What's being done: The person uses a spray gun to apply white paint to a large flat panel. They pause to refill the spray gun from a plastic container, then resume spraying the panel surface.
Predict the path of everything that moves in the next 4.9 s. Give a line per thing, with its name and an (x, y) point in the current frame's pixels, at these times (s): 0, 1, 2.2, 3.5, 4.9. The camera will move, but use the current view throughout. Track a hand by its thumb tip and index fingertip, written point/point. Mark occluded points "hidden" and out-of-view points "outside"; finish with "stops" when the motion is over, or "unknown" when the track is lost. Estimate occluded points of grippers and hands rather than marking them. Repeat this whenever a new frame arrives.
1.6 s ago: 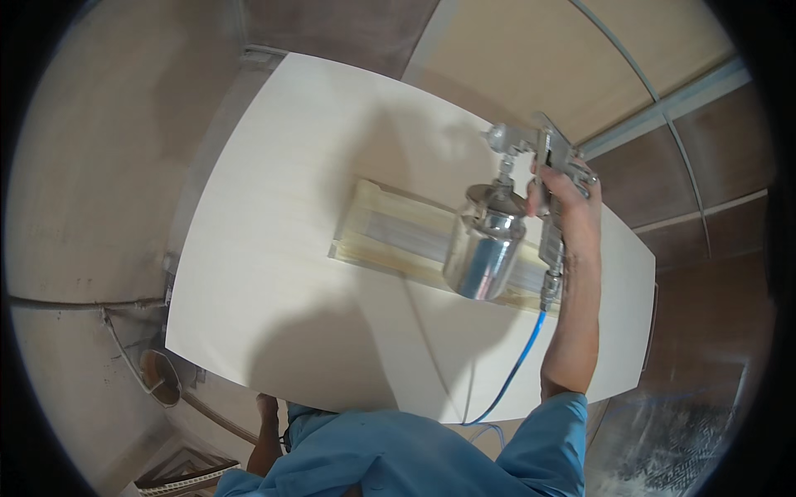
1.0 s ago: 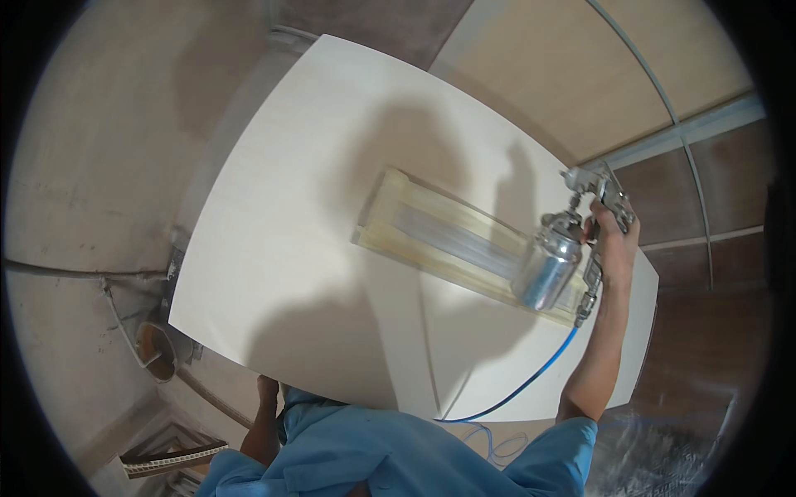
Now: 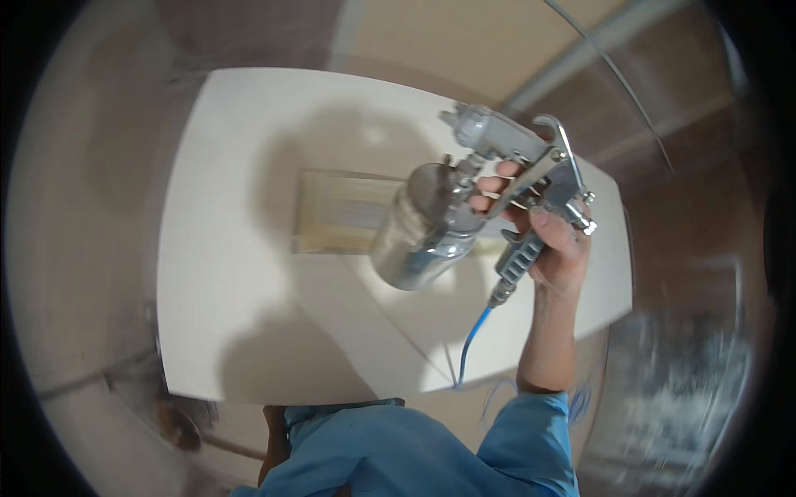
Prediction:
metal spray gun with paint cup and blue hose: (479, 199) outside (506, 463) (488, 323) (496, 276)
left hand: (276, 394)/(280, 398) (420, 382)/(414, 379) (454, 448)/(456, 426) (313, 364)/(312, 367) (321, 321)/(318, 329)
right hand: (541, 215)/(514, 157) outside (521, 463)/(539, 446) (501, 317)/(515, 296) (505, 287)/(511, 260)

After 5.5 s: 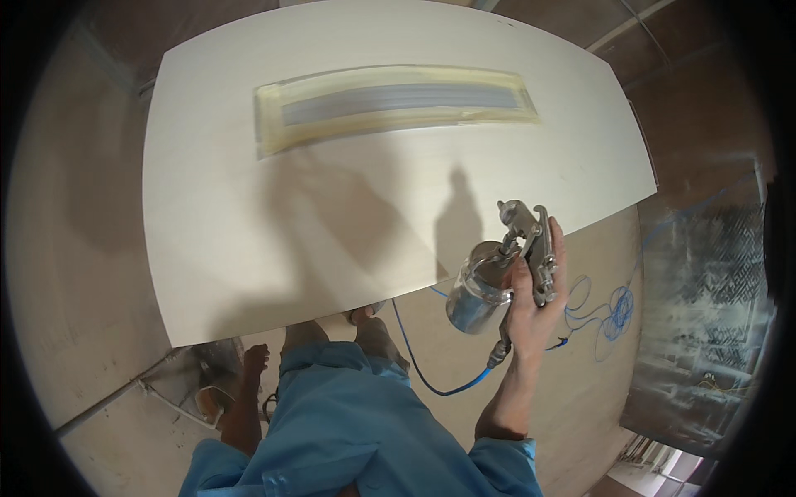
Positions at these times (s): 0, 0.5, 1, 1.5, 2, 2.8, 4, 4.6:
metal spray gun with paint cup and blue hose: (504, 267) (540, 249) (544, 243) (525, 246) (549, 217) (497, 359) (513, 341) (520, 339)
left hand: (265, 345)/(268, 347) (278, 355)/(275, 355) (276, 351)/(273, 351) (279, 350)/(279, 353) (275, 359)/(278, 362) (347, 346)/(340, 340) (327, 265)/(316, 253) (317, 277)/(313, 275)
right hand: (522, 263)/(546, 225) (559, 241)/(580, 215) (559, 239)/(576, 210) (539, 245)/(553, 207) (566, 207)/(586, 179) (519, 377)/(541, 348) (536, 364)/(566, 344) (542, 359)/(570, 341)

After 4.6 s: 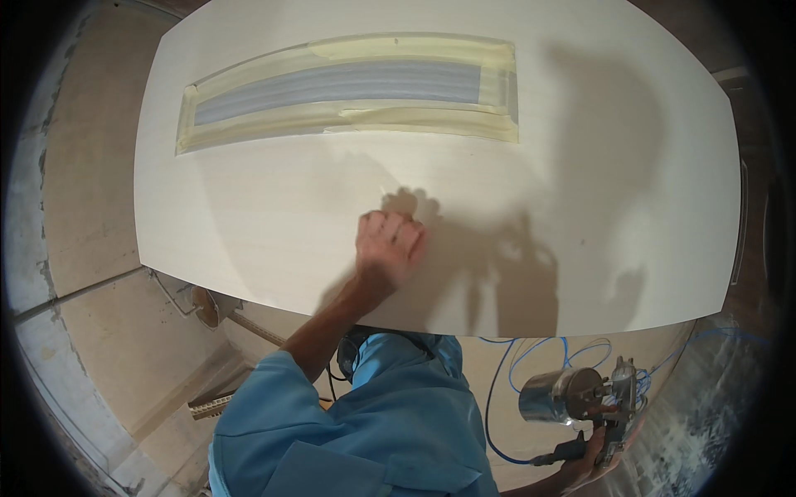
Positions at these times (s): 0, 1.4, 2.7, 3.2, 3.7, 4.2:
metal spray gun with paint cup and blue hose: (590, 400) (587, 402) (479, 488) outside outside outside
left hand: (425, 239)/(422, 235) (505, 236)/(481, 232) (466, 469)/(490, 477) outside outside outside
right hand: (604, 431)/(629, 421) (604, 434)/(627, 427) (483, 489)/outside outside outside outside

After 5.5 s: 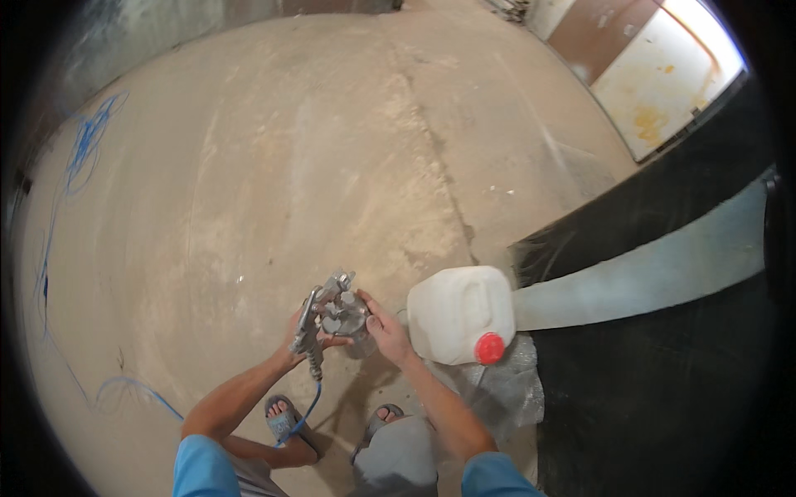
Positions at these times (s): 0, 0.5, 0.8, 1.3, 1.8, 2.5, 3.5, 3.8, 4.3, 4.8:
metal spray gun with paint cup and blue hose: (333, 313) (336, 333) (338, 334) (334, 337) (335, 340) (340, 364) (359, 387) (356, 380) (384, 372) (372, 364)
left hand: (352, 345)/(337, 300) (338, 349)/(325, 317) (340, 349)/(322, 324) (330, 349)/(323, 337) (336, 359)/(339, 319) (347, 379)/(348, 347) (370, 384)/(373, 363) (380, 402)/(376, 355) (397, 383)/(398, 358) (382, 360)/(378, 353)
right hand: (366, 317)/(362, 292) (356, 333)/(354, 313) (355, 336)/(351, 316) (355, 327)/(350, 312) (344, 356)/(346, 315) (363, 377)/(358, 337) (386, 386)/(375, 360) (393, 366)/(359, 368) (405, 348)/(375, 337) (397, 346)/(374, 332)

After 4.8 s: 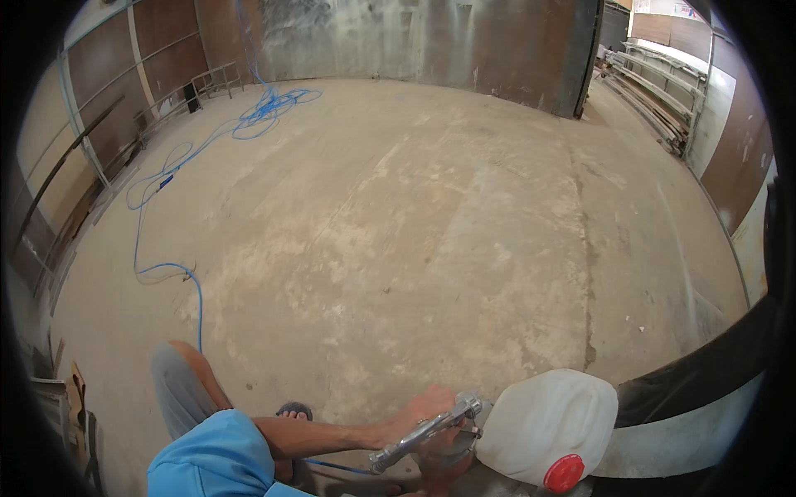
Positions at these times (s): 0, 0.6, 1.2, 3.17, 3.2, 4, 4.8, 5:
metal spray gun with paint cup and blue hose: (438, 435) (425, 424) (402, 368) (392, 401) (392, 398) (468, 416) (486, 430) (459, 441)
left hand: (456, 434)/(457, 425) (462, 428)/(461, 423) (446, 381)/(450, 364) (429, 436)/(456, 382) (429, 435)/(455, 383) (436, 446)/(449, 393) (442, 468)/(450, 397) (434, 473)/(445, 389)
right hand: (476, 431)/(459, 407) (479, 432)/(464, 406) (481, 426)/(433, 402) (456, 411)/(434, 385) (453, 409)/(428, 384) (461, 430)/(422, 418) (470, 447)/(436, 431) (504, 455)/(470, 434)

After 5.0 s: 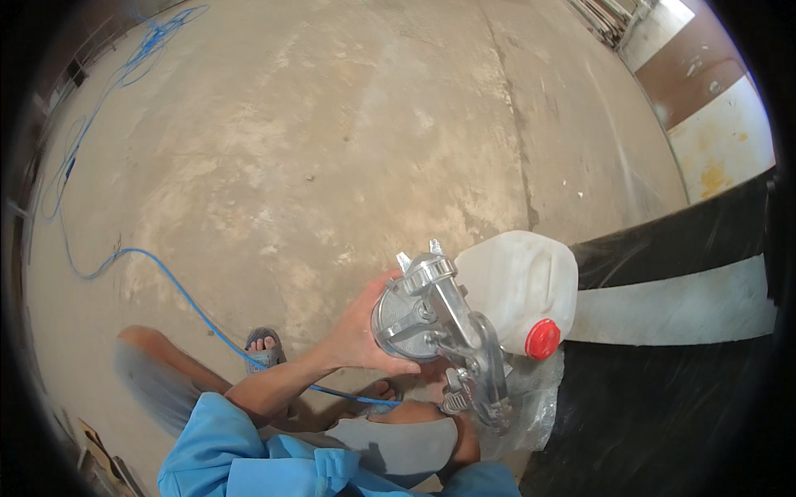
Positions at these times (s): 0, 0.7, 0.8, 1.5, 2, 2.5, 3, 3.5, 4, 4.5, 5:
metal spray gun with paint cup and blue hose: (433, 323) (479, 240) (474, 231) (444, 218) (443, 244) (440, 224) (476, 235) (472, 235) (471, 238) (435, 246) (570, 311)
left hand: (421, 365)/(403, 269) (400, 292)/(365, 203) (355, 255)/(360, 199) (331, 233)/(347, 199) (318, 239)/(367, 225) (306, 283)/(297, 211) (327, 232)/(370, 207) (358, 242)/(418, 248) (344, 253)/(411, 253) (299, 226)/(350, 217) (461, 243)/(486, 233)
right hand: (480, 329)/(439, 312) (580, 281)/(543, 299) (584, 278)/(541, 297) (551, 243)/(499, 275) (540, 312)/(497, 324) (566, 267)/(517, 300) (550, 293)/(496, 314) (577, 405)/(524, 293) (542, 326)/(574, 276) (535, 372)/(501, 305) (584, 364)/(561, 355)

